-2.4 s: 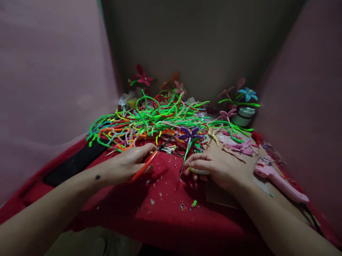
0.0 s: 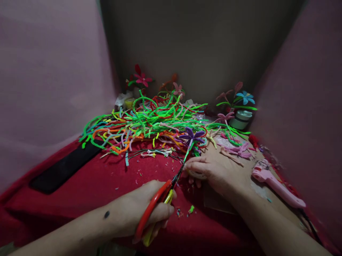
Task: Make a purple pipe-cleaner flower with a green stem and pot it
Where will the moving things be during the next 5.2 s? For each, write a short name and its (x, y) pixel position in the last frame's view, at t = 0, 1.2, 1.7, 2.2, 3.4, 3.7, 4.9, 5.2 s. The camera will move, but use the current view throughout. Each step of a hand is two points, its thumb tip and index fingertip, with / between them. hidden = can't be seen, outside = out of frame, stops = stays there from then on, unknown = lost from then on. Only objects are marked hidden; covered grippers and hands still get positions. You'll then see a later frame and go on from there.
red and yellow scissors: (163, 199) (142, 161) stops
purple pipe-cleaner flower with green leaf: (192, 138) (189, 139) (191, 140) (191, 140) (193, 140) (190, 139) (200, 125) (209, 123)
yellow tape roll with white core: (198, 174) (198, 167) (202, 168) (199, 168) (205, 181) (222, 188) hidden hidden
left hand: (177, 211)/(169, 222) (182, 161)/(183, 161) (190, 165)/(189, 154) (188, 159)/(186, 152) (193, 172)/(192, 168) (194, 164)/(196, 164) (186, 162)/(179, 168) (176, 142)/(176, 141)
right hand: (188, 170)/(185, 177) (191, 163)/(185, 164) (193, 161)/(184, 162) (192, 162)/(183, 160) (197, 177)/(189, 167) (210, 184)/(203, 178) (189, 143)/(195, 152) (195, 141)/(201, 150)

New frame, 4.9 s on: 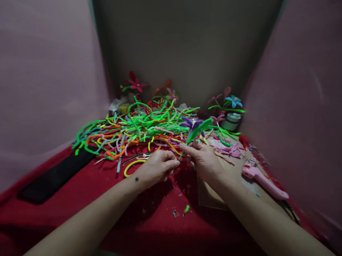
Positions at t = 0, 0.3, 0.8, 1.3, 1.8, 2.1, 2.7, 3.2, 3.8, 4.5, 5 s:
purple pipe-cleaner flower with green leaf: (192, 128) (200, 126) (197, 127) (203, 130) (202, 134) (195, 136) (198, 144) (195, 144) (194, 136) (194, 137) (200, 136)
left hand: (180, 163)/(174, 169) (170, 145)/(171, 144) (189, 160)/(188, 168) (188, 161)/(185, 171) (184, 145)/(183, 144) (186, 148)/(183, 154) (185, 148)/(181, 156) (181, 142)/(180, 146) (180, 147)/(184, 139) (178, 152)/(179, 156) (169, 142)/(172, 141)
right hand: (183, 145)/(188, 153) (188, 143)/(194, 151) (186, 149)/(191, 156) (187, 151)/(188, 154) (183, 152)/(182, 159) (181, 159)/(178, 162) (180, 162)/(181, 166) (178, 163)/(182, 169) (183, 160)/(182, 165) (181, 160)/(181, 165) (184, 153)/(184, 161)

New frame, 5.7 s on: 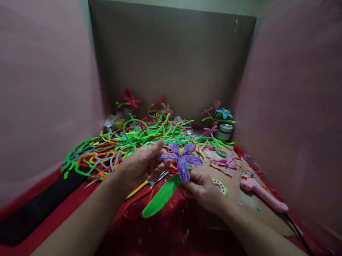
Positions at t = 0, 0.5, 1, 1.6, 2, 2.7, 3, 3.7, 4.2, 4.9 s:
purple pipe-cleaner flower with green leaf: (181, 158) (182, 159) (183, 160) (179, 160) (174, 155) (177, 155) (179, 155) (179, 150) (181, 141) (211, 120)
left hand: (165, 141)/(165, 163) (178, 162)/(171, 177) (169, 149)/(170, 161) (181, 170)/(182, 172) (181, 165)/(177, 161) (177, 164)/(174, 179) (166, 153)/(175, 169) (186, 169)/(182, 171) (186, 167)/(184, 173) (185, 176)/(185, 182)
right hand: (178, 179)/(182, 191) (178, 182)/(184, 195) (179, 182)/(181, 192) (175, 187)/(171, 193) (175, 182)/(175, 190) (181, 179)/(177, 185) (180, 179)/(177, 185) (177, 178)/(173, 181) (176, 177)/(174, 183) (211, 142)/(212, 145)

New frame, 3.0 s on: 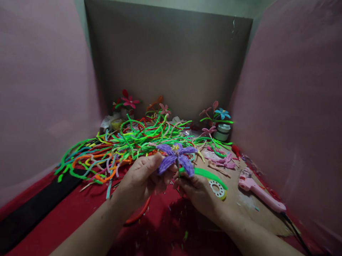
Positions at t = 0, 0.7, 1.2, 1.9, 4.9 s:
purple pipe-cleaner flower with green leaf: (176, 156) (174, 151) (176, 142) (209, 121) (206, 129)
left hand: (164, 155)/(172, 171) (184, 171)/(180, 173) (184, 169)/(182, 175) (183, 177)/(184, 183) unknown
right hand: (178, 180)/(175, 186) (175, 180)/(171, 183) (174, 179)/(172, 185) (210, 143)/(211, 146) (173, 174)/(170, 175)

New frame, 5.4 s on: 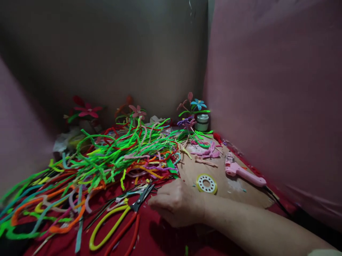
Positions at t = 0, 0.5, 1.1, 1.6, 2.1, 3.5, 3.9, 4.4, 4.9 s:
right hand: (158, 208)/(153, 210) (148, 247)/(156, 246) (147, 239)/(145, 243) (148, 244)/(144, 248) (144, 241)/(142, 249) (149, 240)/(145, 248) (148, 238)/(144, 246) (146, 241)/(144, 244) (147, 240)/(148, 240)

